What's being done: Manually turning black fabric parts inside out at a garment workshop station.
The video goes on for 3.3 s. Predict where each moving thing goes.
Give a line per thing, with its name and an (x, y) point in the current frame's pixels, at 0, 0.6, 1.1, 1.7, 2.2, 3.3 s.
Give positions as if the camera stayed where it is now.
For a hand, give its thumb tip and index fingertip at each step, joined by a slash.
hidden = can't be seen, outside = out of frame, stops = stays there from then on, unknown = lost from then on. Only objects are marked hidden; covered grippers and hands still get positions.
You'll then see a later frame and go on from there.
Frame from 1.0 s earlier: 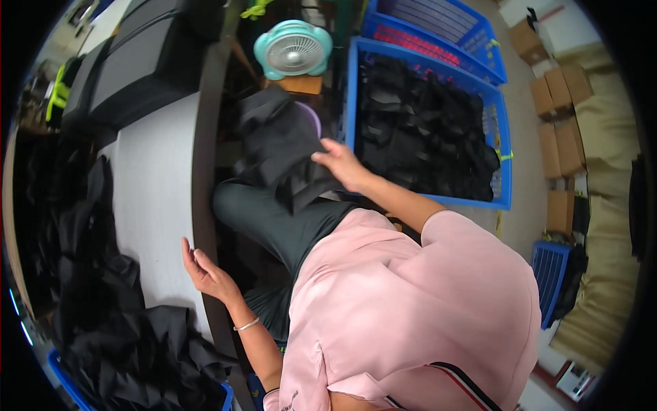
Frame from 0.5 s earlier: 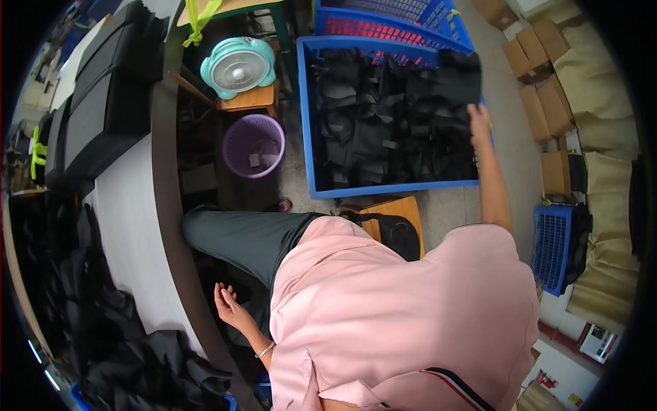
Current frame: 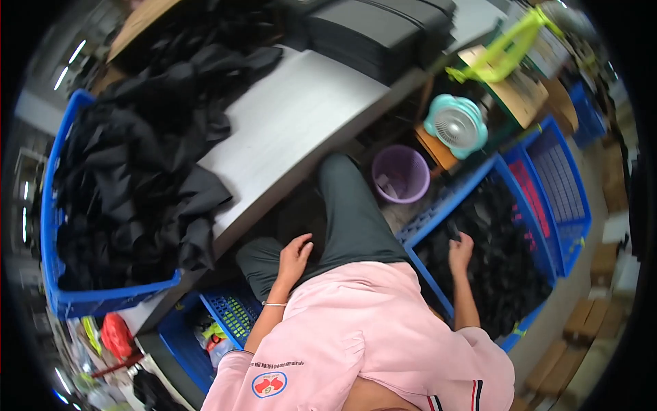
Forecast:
black fabric sleeve piece: hidden (258, 61) (268, 86) (285, 130) (309, 169) (301, 131)
left hand: (311, 244)/(309, 235) (293, 241)/(291, 232) (291, 213)/(279, 196) (292, 167)/(295, 141) (334, 232)/(334, 199) (291, 179)/(291, 169)
right hand: (453, 242)/(461, 234) (293, 80)/(286, 72) (277, 107)/(272, 105) (308, 173)/(303, 168) (284, 126)/(282, 121) (290, 139)/(287, 131)

